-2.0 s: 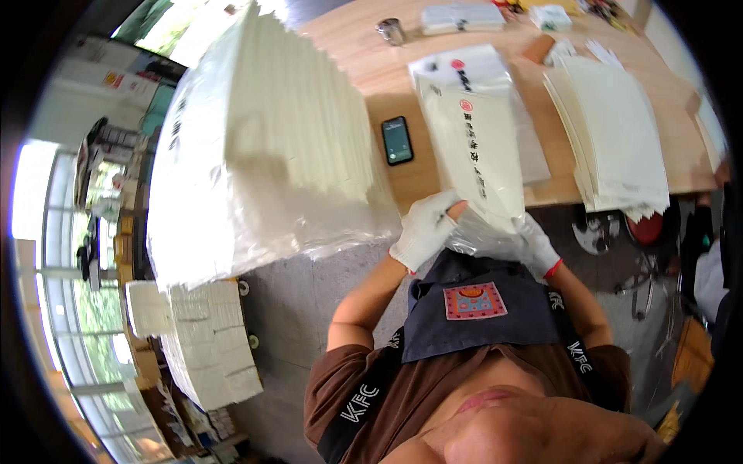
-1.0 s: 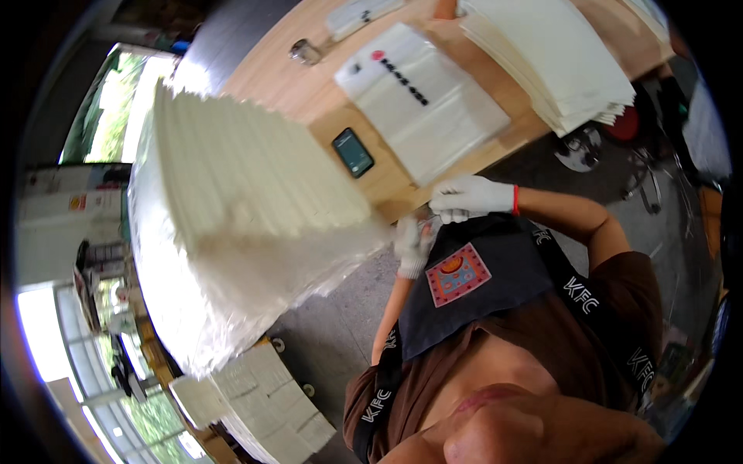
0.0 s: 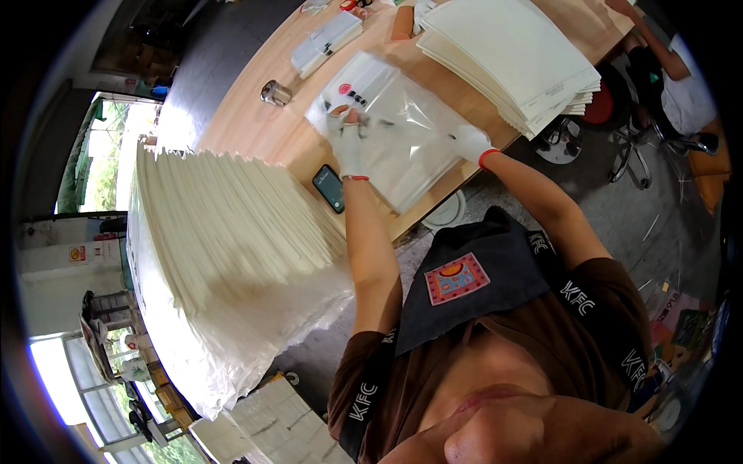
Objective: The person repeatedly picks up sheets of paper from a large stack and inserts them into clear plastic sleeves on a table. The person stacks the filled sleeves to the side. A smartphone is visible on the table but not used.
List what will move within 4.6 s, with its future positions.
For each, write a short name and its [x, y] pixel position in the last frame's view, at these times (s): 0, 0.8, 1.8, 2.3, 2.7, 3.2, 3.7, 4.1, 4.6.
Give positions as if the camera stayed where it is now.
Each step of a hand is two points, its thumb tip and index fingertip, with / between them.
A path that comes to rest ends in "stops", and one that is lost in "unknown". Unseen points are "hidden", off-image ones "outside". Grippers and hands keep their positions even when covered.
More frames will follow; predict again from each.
clear printed plastic sleeve: [392, 128] [393, 116] [407, 140] [385, 132] [363, 151] [352, 151] [359, 142] [373, 145] [399, 138]
bundle of cream paper sheets: [517, 52] [510, 48] [491, 94] [454, 148] [491, 156] [407, 148] [466, 167] [447, 162] [421, 127]
left hand: [355, 114]/[354, 111] [429, 129]/[434, 124] [502, 180]/[485, 136] [396, 133]/[397, 101] [340, 150]/[341, 129] [396, 155]/[393, 121] [360, 140]/[356, 127] [417, 169]/[426, 153] [486, 170]/[498, 156]
right hand: [437, 139]/[445, 141] [516, 124]/[509, 109] [492, 139]/[497, 138] [513, 167]/[518, 161] [522, 182]/[527, 172] [453, 162]/[453, 153] [511, 188]/[514, 182] [483, 176]/[485, 168] [449, 166]/[440, 151]

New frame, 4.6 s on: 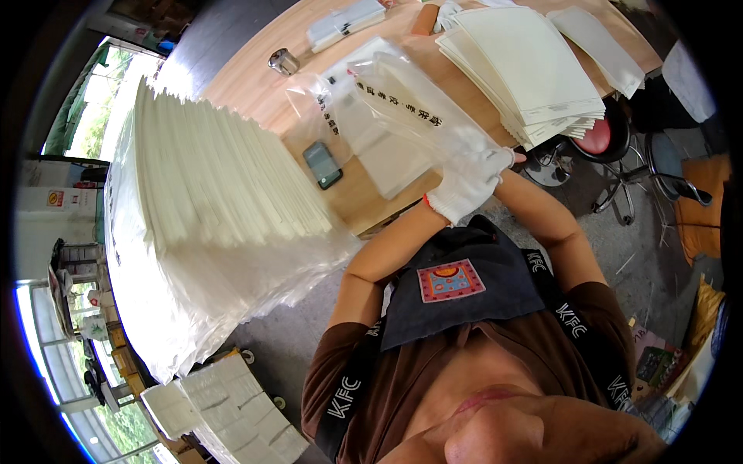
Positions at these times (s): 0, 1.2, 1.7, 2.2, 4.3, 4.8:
clear printed plastic sleeve: [416, 114] [417, 160] [416, 154] [155, 232] hidden hidden
bundle of cream paper sheets: [427, 118] [417, 160] [416, 148] [136, 209] hidden hidden
clear printed plastic sleeve: [322, 116] [322, 116] [322, 116] hidden [389, 124] [393, 126]
left hand: [488, 168]/[502, 158] [401, 241]/[400, 240] [400, 223]/[401, 227] [121, 369]/[104, 348] [422, 178]/[413, 170] [438, 169]/[436, 170]
right hand: [447, 161]/[441, 145] [499, 215]/[504, 211] [485, 187]/[480, 187] [279, 129]/[277, 141] [445, 158]/[445, 164] [454, 158]/[454, 162]

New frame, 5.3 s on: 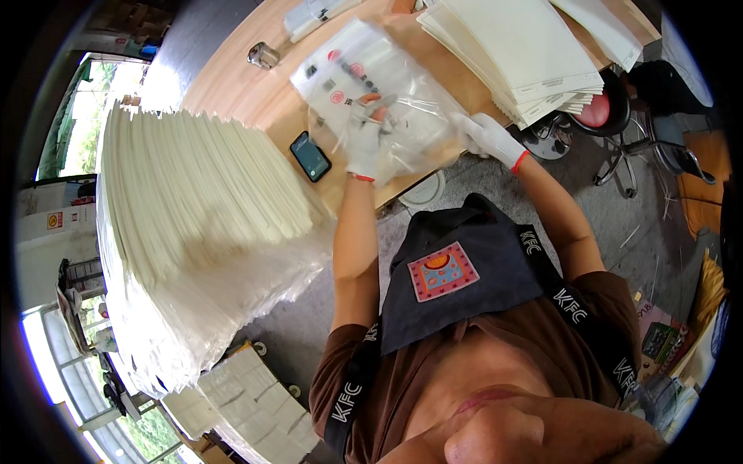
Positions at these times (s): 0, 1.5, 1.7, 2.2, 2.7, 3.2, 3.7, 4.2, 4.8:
clear printed plastic sleeve: [383, 122] [393, 116] [381, 135] [377, 127] [393, 128] [406, 159] [405, 142] [348, 142] [127, 241]
bundle of cream paper sheets: [528, 49] [493, 99] [499, 106] [457, 149] [416, 145] [407, 161] [402, 135] [342, 139] [113, 258]
left hand: [385, 103]/[382, 95] [485, 174]/[474, 125] [451, 140]/[443, 103] [451, 214]/[447, 181] [446, 157]/[451, 149] [393, 242]/[390, 242] [393, 244]/[390, 240] [360, 210]/[348, 212] [143, 356]/[134, 356]
right hand: [454, 122]/[453, 131] [498, 141]/[498, 126] [511, 143]/[508, 132] [474, 150]/[464, 146] [450, 176]/[448, 159] [494, 202]/[503, 199] [509, 196]/[514, 199] [420, 167]/[397, 166] [149, 209]/[183, 225]

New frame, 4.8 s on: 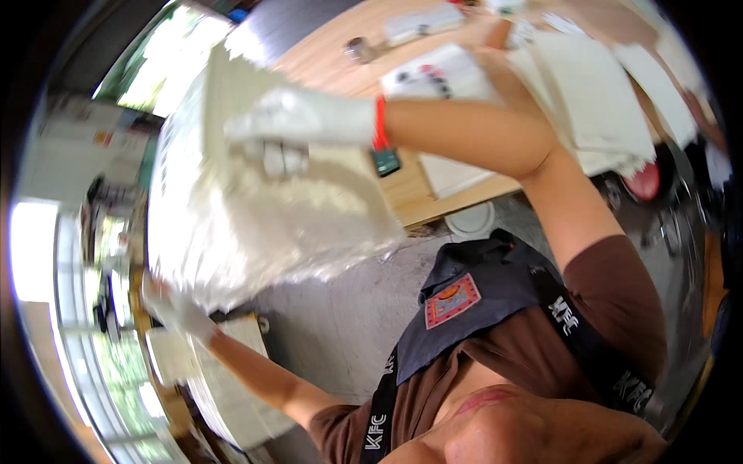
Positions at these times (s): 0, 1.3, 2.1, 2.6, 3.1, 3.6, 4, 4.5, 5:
clear printed plastic sleeve: [447, 99] [462, 117] [465, 119] [466, 127] [479, 123] [481, 124] [478, 119] [485, 135] [460, 129]
bundle of cream paper sheets: hidden [596, 96] [596, 96] [596, 96] [596, 96] [600, 92] [568, 150] [572, 144] [520, 170]
left hand: [159, 287]/[149, 284] [458, 137]/[453, 130] [468, 129]/[465, 136] [469, 117]/[467, 109] [528, 176]/[533, 166] [548, 149]/[551, 140] [518, 142]/[523, 146] [532, 173]/[534, 137] [508, 212]/[513, 187]
right hand: [243, 136]/[267, 165] [581, 199]/[572, 196] [482, 140]/[480, 147] [502, 147]/[500, 146] [507, 168]/[503, 163] [593, 147]/[594, 137] [593, 186]/[599, 168] [569, 169]/[567, 170] [531, 176]/[532, 172]

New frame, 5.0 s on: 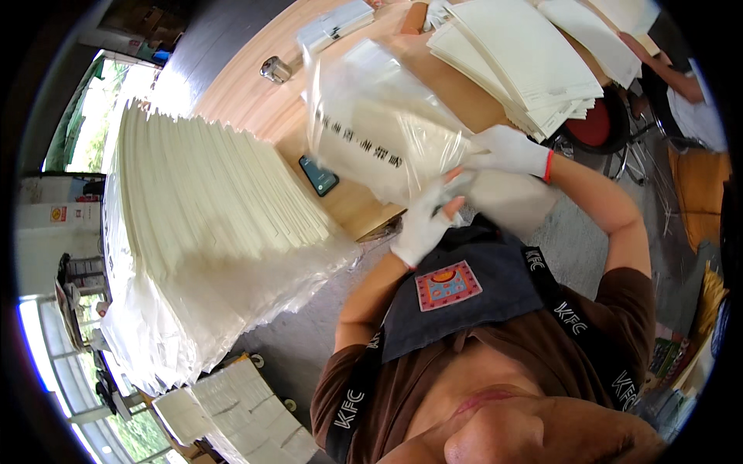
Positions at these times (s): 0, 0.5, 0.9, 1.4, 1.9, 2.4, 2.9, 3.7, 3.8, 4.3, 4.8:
clear printed plastic sleeve: [383, 133] [392, 133] [408, 150] [407, 153] [402, 154] [92, 248] [121, 240] hidden hidden hidden hidden
bundle of cream paper sheets: [459, 157] [416, 148] [418, 171] [407, 153] [399, 148] [80, 235] [123, 235] hidden hidden hidden hidden
clear printed plastic sleeve: hidden hidden hidden hidden hidden [375, 153] [375, 153] [387, 115] [388, 114] [394, 123] [429, 118]
left hand: [454, 204]/[454, 177] [454, 163]/[457, 152] [397, 222]/[396, 218] [396, 241]/[392, 237] [391, 211]/[389, 210] [88, 374]/[74, 370] [319, 302]/[288, 293] [410, 143]/[407, 140] [414, 145]/[407, 143] [396, 113]/[397, 105] [479, 155]/[480, 140]
right hand: [472, 160]/[473, 155] [445, 181]/[444, 162] [488, 176]/[490, 169] [496, 200]/[500, 198] [465, 185]/[454, 187] [152, 163]/[174, 165] [302, 117]/[313, 137] [439, 149]/[436, 161] [422, 137]/[421, 145] [468, 138]/[478, 151] [455, 155]/[451, 154]

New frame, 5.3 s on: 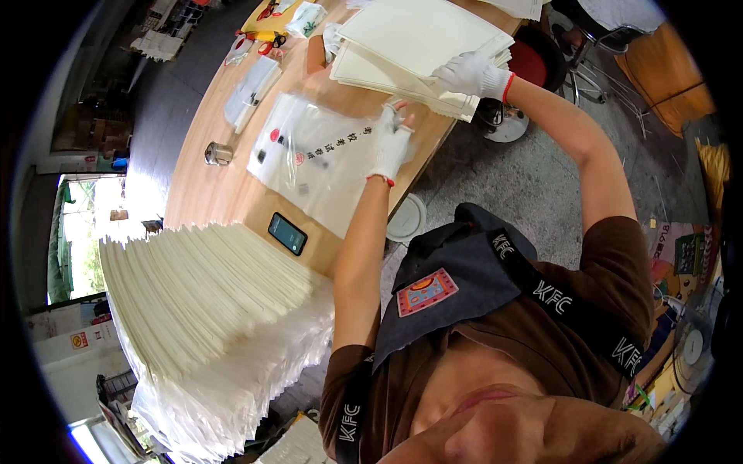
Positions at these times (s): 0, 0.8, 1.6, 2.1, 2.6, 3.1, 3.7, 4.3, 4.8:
clear printed plastic sleeve: [337, 151] [333, 180] [338, 152] [345, 178] [374, 212] [360, 185] [164, 351] [139, 350] hidden
bundle of cream paper sheets: [427, 37] [434, 114] [366, 140] [379, 191] [376, 208] [358, 180] [146, 342] [138, 346] hidden
left hand: [406, 116]/[405, 105] [397, 162]/[382, 137] [421, 172]/[426, 150] [389, 223]/[386, 219] [403, 293]/[398, 293] [376, 266]/[375, 263] outside/[158, 448] [339, 298]/[318, 290] [358, 177]/[357, 178]
right hand: [447, 87]/[444, 79] [445, 143]/[445, 133] [392, 163]/[382, 150] [431, 160]/[424, 143] [477, 224]/[484, 216] [449, 169]/[452, 175] [199, 244]/[200, 250] [265, 213]/[287, 224] [430, 182]/[431, 193]

